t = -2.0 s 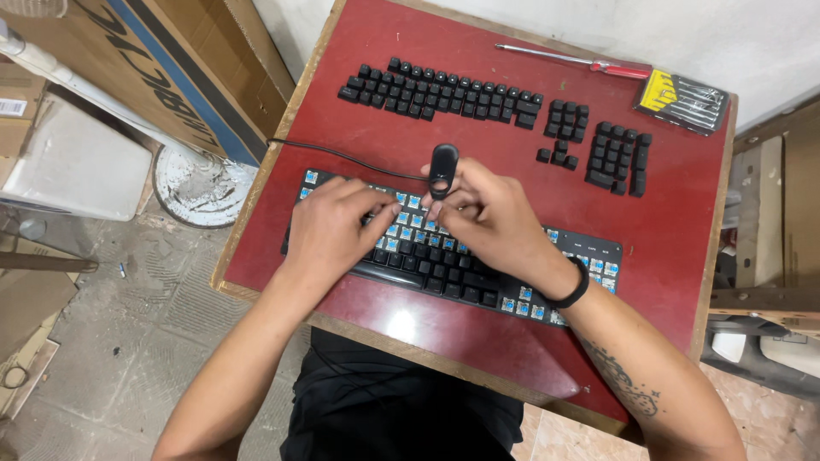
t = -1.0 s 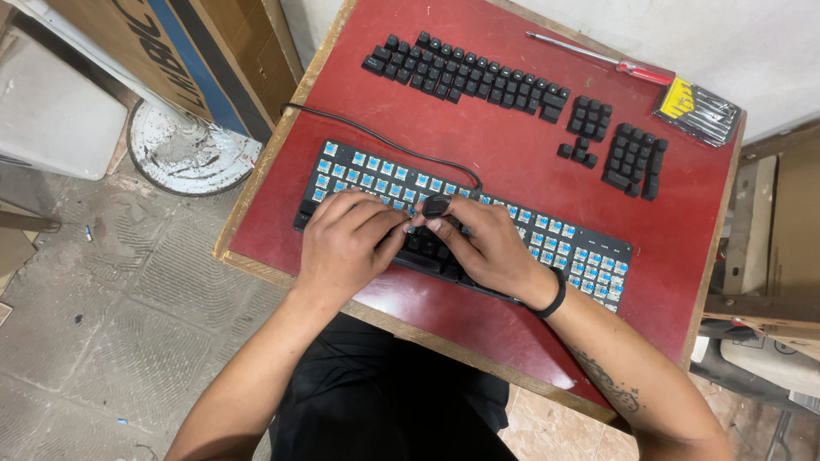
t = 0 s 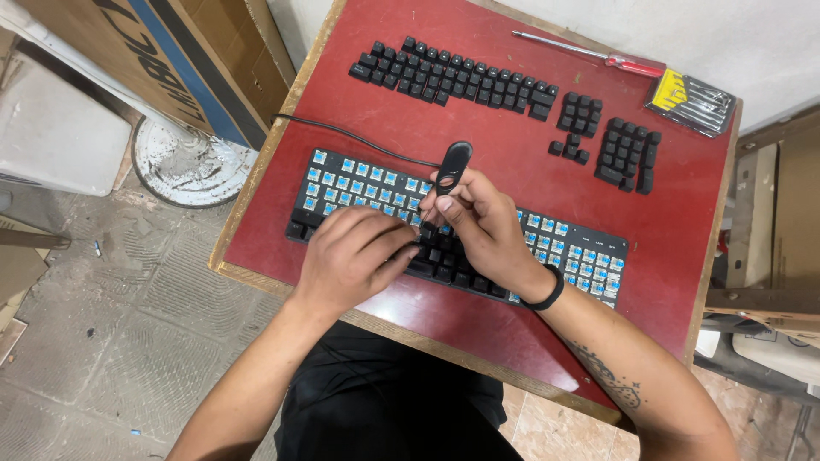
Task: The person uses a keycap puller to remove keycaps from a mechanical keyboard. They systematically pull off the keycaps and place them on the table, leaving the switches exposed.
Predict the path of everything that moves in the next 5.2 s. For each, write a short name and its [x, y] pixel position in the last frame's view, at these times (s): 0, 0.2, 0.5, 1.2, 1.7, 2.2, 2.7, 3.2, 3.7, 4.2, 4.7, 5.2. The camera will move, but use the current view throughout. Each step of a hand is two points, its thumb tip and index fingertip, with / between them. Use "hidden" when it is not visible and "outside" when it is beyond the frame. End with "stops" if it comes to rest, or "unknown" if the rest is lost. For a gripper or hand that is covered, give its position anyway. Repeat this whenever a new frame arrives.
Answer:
black keycap puller: [448, 177] [445, 174] [445, 173] [577, 104] [601, 92] [593, 98] [592, 99] [469, 181] [436, 215] [442, 198] [449, 194] [479, 166]
black keycap: [427, 232] [427, 230] [433, 228] [445, 146] [452, 130] [456, 109] [456, 104] stops
black keycap: hidden hidden hidden hidden hidden hidden hidden hidden hidden hidden [418, 225] [437, 216]
left hand: [415, 244]/[416, 231] [423, 239]/[428, 230] [430, 239]/[427, 228] [440, 151]/[437, 146] [442, 137]/[438, 126] [451, 103]/[435, 111] [453, 97]/[441, 102] [420, 209]/[412, 206] [427, 280]/[418, 244] [417, 252]/[411, 222] [419, 244]/[411, 220] [431, 226]/[424, 203]
right hand: [441, 199]/[431, 180] [439, 199]/[429, 179] [440, 198]/[430, 178] [558, 127]/[557, 100] [579, 113]/[581, 86] [574, 123]/[573, 92] [575, 119]/[572, 92] [457, 200]/[462, 188] [444, 230]/[447, 226] [436, 202]/[417, 199] [447, 197]/[427, 191] [474, 178]/[457, 172]

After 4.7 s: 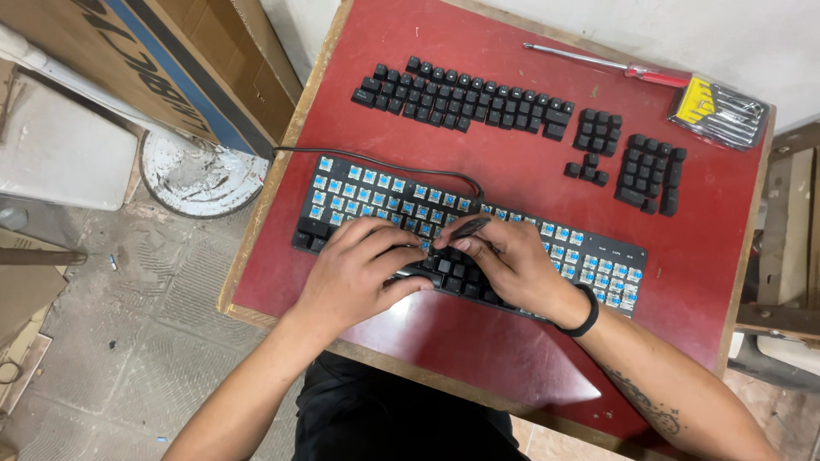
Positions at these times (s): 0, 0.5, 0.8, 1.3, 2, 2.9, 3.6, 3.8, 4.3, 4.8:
black keycap puller: [463, 232] [493, 197] [499, 179] [497, 170] [609, 125] [610, 128] [488, 219] [477, 231] [480, 261] [535, 204]
black keycap: [430, 260] [450, 249] [470, 234] [478, 223] [468, 150] [478, 132] stops
black keycap: hidden hidden hidden hidden hidden hidden [469, 269] [469, 269] [469, 269] [473, 249]
left hand: [433, 280]/[423, 254] [444, 266]/[437, 241] [462, 239]/[464, 231] [470, 230]/[474, 225] [463, 161]/[466, 149] [470, 132]/[461, 129] [447, 203]/[447, 182] [441, 208]/[440, 195] [440, 224]/[441, 210] [462, 256]/[467, 229]
right hand: [460, 234]/[440, 229] [488, 211]/[470, 204] [492, 197]/[474, 188] [489, 190]/[475, 177] [597, 141]/[576, 128] [596, 146]/[575, 133] [479, 234]/[468, 221] [465, 244]/[459, 241] [472, 263]/[453, 265] [517, 220]/[495, 215]

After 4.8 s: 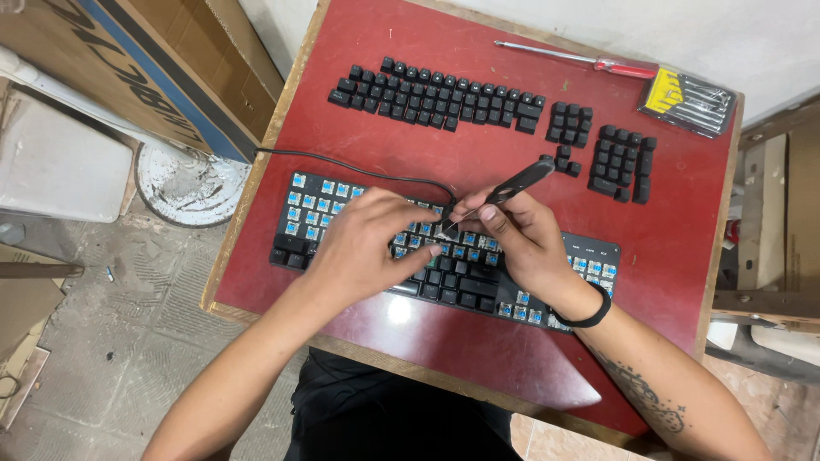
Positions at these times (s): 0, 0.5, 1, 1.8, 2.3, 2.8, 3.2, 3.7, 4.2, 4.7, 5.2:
black keycap puller: [502, 192] [513, 213] [516, 237] [530, 209] [523, 210] [536, 203] [542, 203] [539, 203] [541, 203] [542, 204] [536, 211]
black keycap: [437, 234] [449, 228] [441, 243] [444, 217] [464, 219] [483, 222] [488, 221] [485, 222] [486, 220] [485, 222] [466, 198]
blue keyboard switch: hidden [438, 233] [430, 244] [429, 218] [430, 234] [430, 248] [431, 259] hidden hidden hidden hidden
left hand: [434, 246]/[438, 219] [443, 241]/[443, 215] [437, 251]/[437, 230] [430, 234]/[440, 209] [465, 236]/[475, 238] [425, 265]/[431, 255] [431, 264]/[430, 262] [431, 261]/[427, 261] [425, 251]/[421, 260] [426, 255]/[434, 205] [470, 242]/[481, 226]
right hand: [485, 208]/[465, 205] [477, 220]/[467, 214] [478, 239]/[468, 243] [486, 223]/[494, 219] [453, 240]/[498, 234] [467, 230]/[515, 228] [471, 231]/[518, 227] [469, 231]/[516, 227] [472, 229]/[517, 228] [471, 232]/[516, 228] [458, 247]/[509, 238]

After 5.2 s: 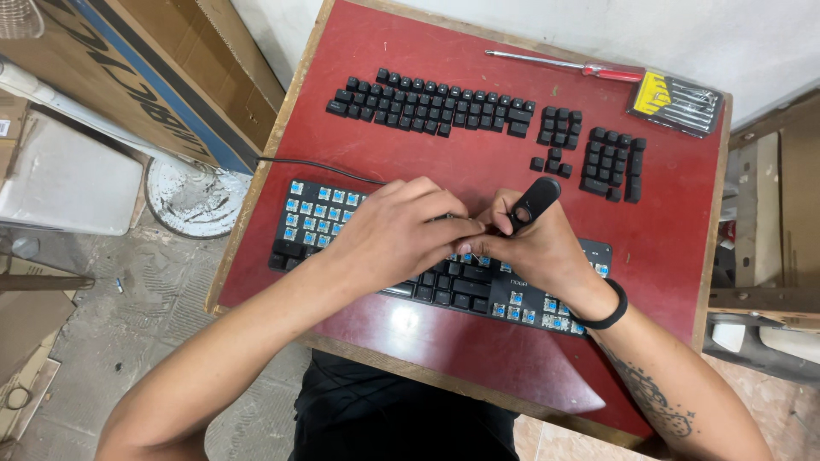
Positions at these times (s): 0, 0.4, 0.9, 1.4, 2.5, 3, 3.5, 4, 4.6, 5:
black keycap puller: [527, 211] [540, 192] [539, 196] [536, 197] [471, 231] [444, 268] [444, 255] [486, 218] [520, 214] [493, 205]
black keycap: [457, 201] [445, 187] [448, 173] [458, 139] [454, 133] stops
black keycap: hidden [434, 268] [434, 268] [434, 268] [434, 268] [434, 268] [434, 268] [436, 256] [433, 248] [457, 238]
left hand: [462, 242]/[472, 227] [437, 193]/[443, 179] [442, 176]/[438, 169] [458, 134]/[441, 139] [423, 265]/[418, 264] [426, 298]/[419, 273] [416, 295]/[407, 272] [429, 267]/[426, 250] [420, 252]/[423, 240] [435, 244]/[440, 232]
right hand: [452, 248]/[501, 238] [466, 222]/[513, 219] [468, 223]/[511, 221] [465, 228]/[509, 225] [454, 243]/[440, 242] [438, 270]/[426, 267] [436, 255]/[420, 257] [466, 234]/[450, 230] [517, 229]/[496, 239] [442, 254]/[489, 250]

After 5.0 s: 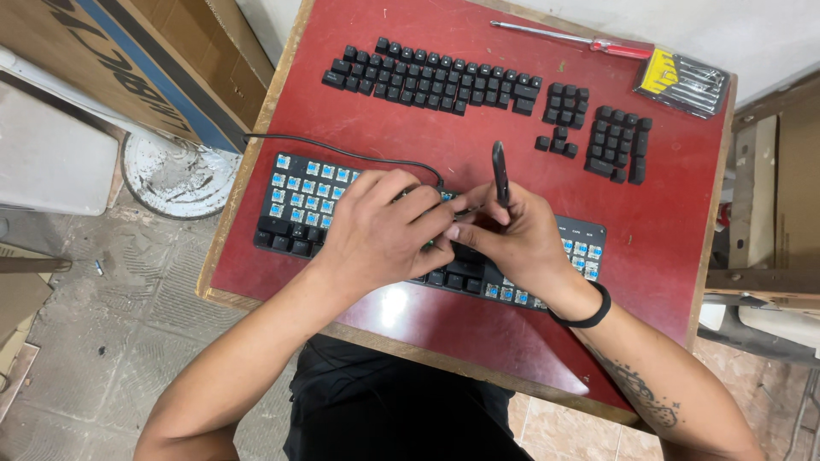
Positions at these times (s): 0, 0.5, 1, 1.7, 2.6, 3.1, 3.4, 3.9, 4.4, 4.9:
black keycap puller: [501, 183] [516, 181] [535, 172] [542, 170] [541, 170] [542, 171] [544, 171] [543, 172] [549, 165] [534, 177]
black keycap: [459, 218] [463, 219] [473, 209] [477, 207] [476, 208] [477, 209] [478, 209] [477, 210] [485, 201] [479, 200]
blue keyboard switch: [425, 225] [428, 222] [432, 220] [427, 250] hidden hidden hidden hidden hidden hidden
left hand: [441, 223]/[447, 211] [453, 221]/[451, 216] [433, 223]/[431, 215] [423, 255]/[427, 246] [427, 248]/[423, 245] [425, 241]/[422, 245] [423, 236]/[418, 236] [424, 226]/[428, 232] [431, 245]/[425, 211] [463, 207]/[468, 199]
right hand: [447, 233]/[496, 230] [448, 233]/[503, 227] [464, 221]/[521, 219] [467, 218]/[527, 216] [471, 218]/[527, 218] [469, 219]/[528, 219] [471, 220]/[529, 220] [470, 219]/[526, 220] [480, 208]/[533, 211] [472, 212]/[523, 221]

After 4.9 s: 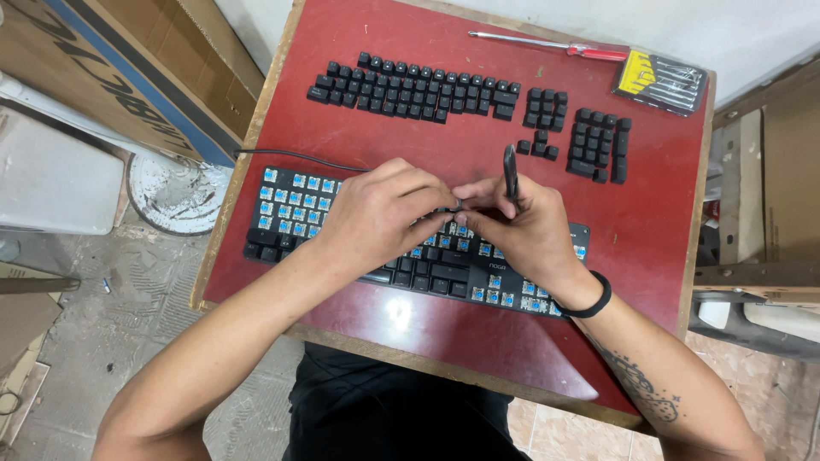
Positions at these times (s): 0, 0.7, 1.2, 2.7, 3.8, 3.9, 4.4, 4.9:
black keycap puller: [511, 181] [543, 158] [540, 159] [446, 249] [503, 215] [510, 222] [515, 210] [536, 190]
black keycap: [459, 205] [455, 136] [456, 123] stops
black keycap: hidden [431, 257] [431, 257] [431, 257] [446, 241] [438, 236] [461, 231] [475, 216]
left hand: [444, 212]/[447, 204] [449, 138]/[439, 137] [449, 119]/[439, 127] [423, 282]/[419, 268] [437, 252]/[435, 239] [429, 244]/[427, 231] [449, 231]/[453, 234] [437, 249]/[441, 243]
right hand: [453, 217]/[502, 224] [489, 187]/[530, 201] [488, 186]/[527, 202] [441, 247]/[426, 246] [477, 226]/[473, 213] [481, 228]/[479, 219] [454, 240]/[501, 238] [466, 228]/[519, 224]

